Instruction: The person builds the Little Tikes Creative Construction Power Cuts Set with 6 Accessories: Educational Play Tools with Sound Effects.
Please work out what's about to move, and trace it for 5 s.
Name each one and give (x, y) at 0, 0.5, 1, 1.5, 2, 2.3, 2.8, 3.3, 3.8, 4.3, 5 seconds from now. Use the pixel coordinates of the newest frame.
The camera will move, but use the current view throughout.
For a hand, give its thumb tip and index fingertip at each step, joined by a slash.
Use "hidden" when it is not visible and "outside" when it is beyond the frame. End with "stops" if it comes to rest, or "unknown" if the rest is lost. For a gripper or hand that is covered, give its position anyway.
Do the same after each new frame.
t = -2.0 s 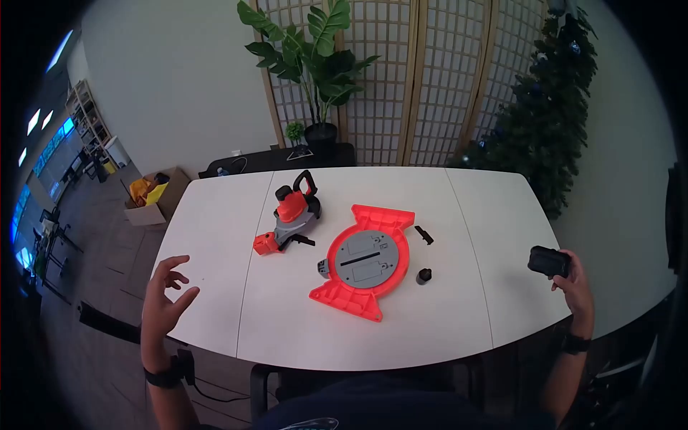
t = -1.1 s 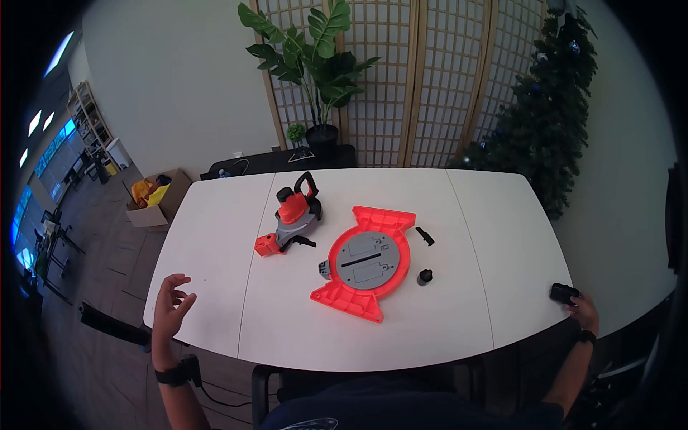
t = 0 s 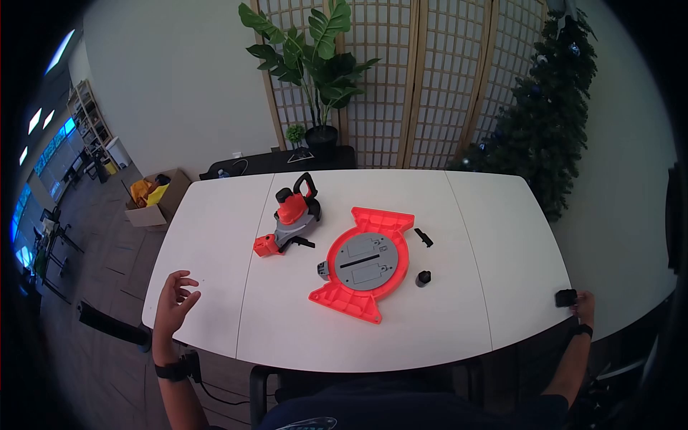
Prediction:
orange and gray toy saw base: (365, 261) (365, 261) (365, 261) (365, 261) (365, 261) (365, 261) (365, 261) (367, 261) (367, 260) (375, 251) (356, 233)
black knob bolt: (424, 278) (424, 278) (424, 278) (424, 278) (424, 278) (425, 271) (443, 230) stops
left hand: (198, 292)/(188, 271) (201, 288)/(194, 267) (243, 265)/(243, 258) (292, 265)/(288, 257) (319, 278)/(318, 256) (332, 308)/(340, 277) (337, 312)/(336, 300) (337, 310)/(333, 301) (338, 308)/(335, 299) (336, 291)/(329, 280) (280, 221)/(292, 223)
right hand: (579, 295)/(577, 290) (579, 269)/(580, 269) (508, 241)/(510, 240) (436, 270)/(441, 264) (426, 290)/(421, 272) (425, 279)/(421, 268) (440, 233)/(444, 223) (429, 233)/(429, 217) (411, 240)/(402, 216) (419, 225)/(416, 212) (421, 208)/(416, 207)

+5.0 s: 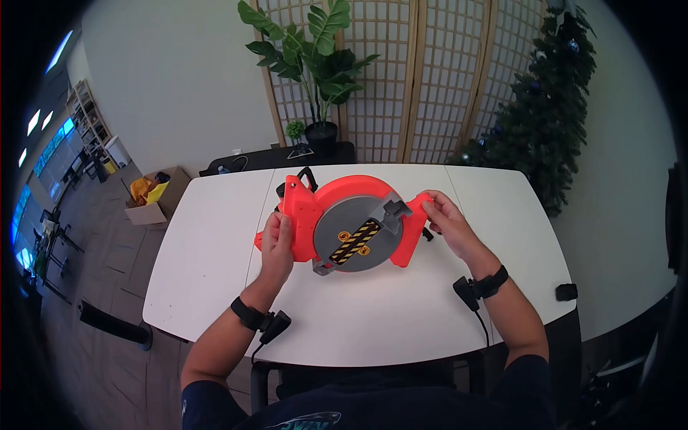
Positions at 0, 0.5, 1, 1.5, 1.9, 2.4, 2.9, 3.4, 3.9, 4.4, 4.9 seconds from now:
orange and gray toy saw base: (357, 227) (356, 232) (361, 249) (361, 252) (362, 251) (362, 253) (361, 253) (364, 255) stops
left hand: (281, 214)/(293, 217) (292, 216)/(300, 219) (342, 254)/(320, 226) (344, 263)/(310, 228) (341, 254)/(311, 235) (342, 256)/(316, 237) (342, 277)/(320, 242) (345, 283)/(321, 250) (343, 281)/(320, 252) (334, 278)/(325, 221) (327, 283)/(339, 227)
right hand: (422, 201)/(417, 200) (407, 220)/(408, 210) (393, 243)/(410, 221) (386, 261)/(406, 233) (385, 274)/(400, 230) (389, 271)/(399, 237) (388, 272)/(401, 243) (391, 274)/(407, 242) (399, 275)/(410, 257) (395, 251)/(408, 222) (381, 234)/(392, 220)

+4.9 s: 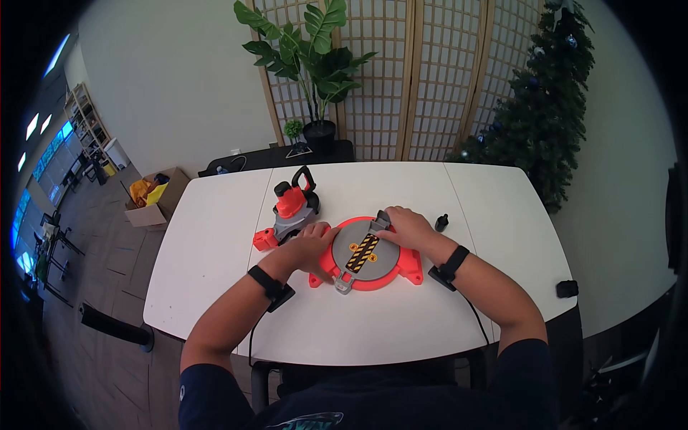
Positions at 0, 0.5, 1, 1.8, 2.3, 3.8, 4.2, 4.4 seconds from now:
right hand: (379, 232)/(391, 218) (379, 234)/(390, 221) (377, 234)/(380, 214) (371, 232)/(365, 209) (371, 231)/(364, 208) (378, 225)/(372, 208) (419, 220)/(414, 212) (426, 228)/(421, 221)

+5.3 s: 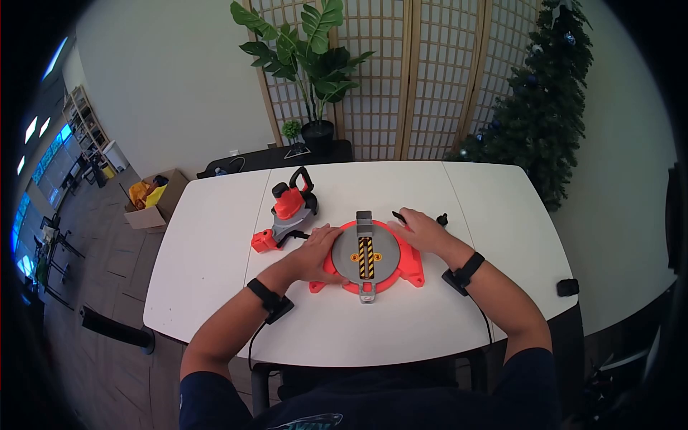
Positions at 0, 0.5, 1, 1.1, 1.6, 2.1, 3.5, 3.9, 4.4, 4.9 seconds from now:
flat black fence piece: (400, 217) (392, 236) (393, 238) (393, 238) (393, 239) (393, 240) (404, 242) (405, 245) (404, 243) (405, 236)
left hand: (344, 283)/(342, 228) (347, 280)/(341, 228) (347, 281)/(340, 228) (347, 281)/(340, 228) (347, 282)/(340, 229) (347, 283)/(340, 229) (327, 288)/(328, 229) (327, 292)/(325, 234) (326, 288)/(324, 233) (330, 282)/(326, 228)
right hand: (390, 225)/(402, 222) (390, 273)/(386, 227) (394, 274)/(387, 228) (394, 274)/(387, 229) (393, 274)/(386, 230) (393, 275)/(386, 231) (410, 280)/(404, 236) (410, 280)/(403, 236) (408, 279)/(401, 236) (408, 273)/(402, 231)

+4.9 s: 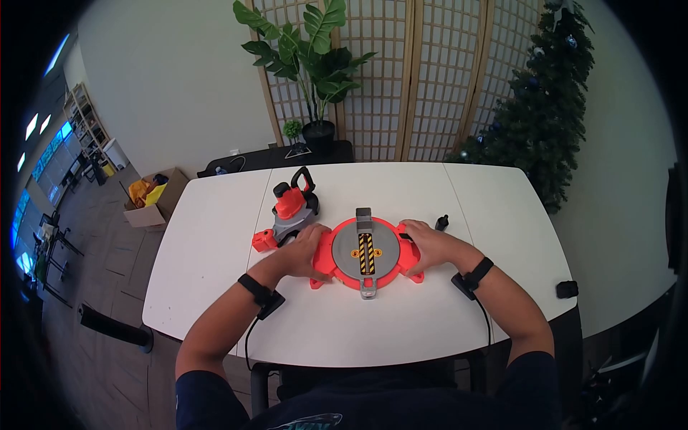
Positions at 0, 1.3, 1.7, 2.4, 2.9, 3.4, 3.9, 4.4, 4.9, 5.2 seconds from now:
flat black fence piece: (406, 236) (399, 236) (385, 227) (381, 231) (384, 231) (395, 237) stops
left hand: (331, 282)/(327, 228) (341, 272)/(334, 226) (359, 249)/(355, 229) (364, 228)/(356, 233) (357, 244)/(348, 225) (342, 279)/(337, 226) stops
right hand: (409, 273)/(403, 231) (393, 264)/(395, 221) (387, 239)/(387, 225) (381, 238)/(375, 226) (393, 228)/(391, 226) (406, 234)/(404, 230) stops

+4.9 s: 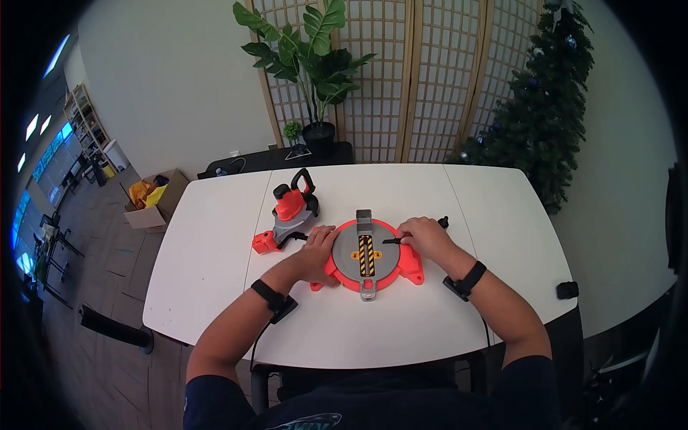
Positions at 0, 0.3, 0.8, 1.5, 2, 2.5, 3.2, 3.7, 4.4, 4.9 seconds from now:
flat black fence piece: (301, 236) (301, 236) (303, 241) (304, 247) (303, 250) (303, 237) (346, 227) (352, 229) (353, 233) (338, 237)
left hand: (335, 284)/(336, 228) (339, 285)/(337, 228) (310, 232)/(311, 227) (300, 242)/(301, 239) (299, 252)/(293, 250) (299, 239)/(293, 240) (352, 228)/(347, 222) (362, 235)/(356, 218) (348, 232)/(346, 231) (331, 234)/(330, 230)

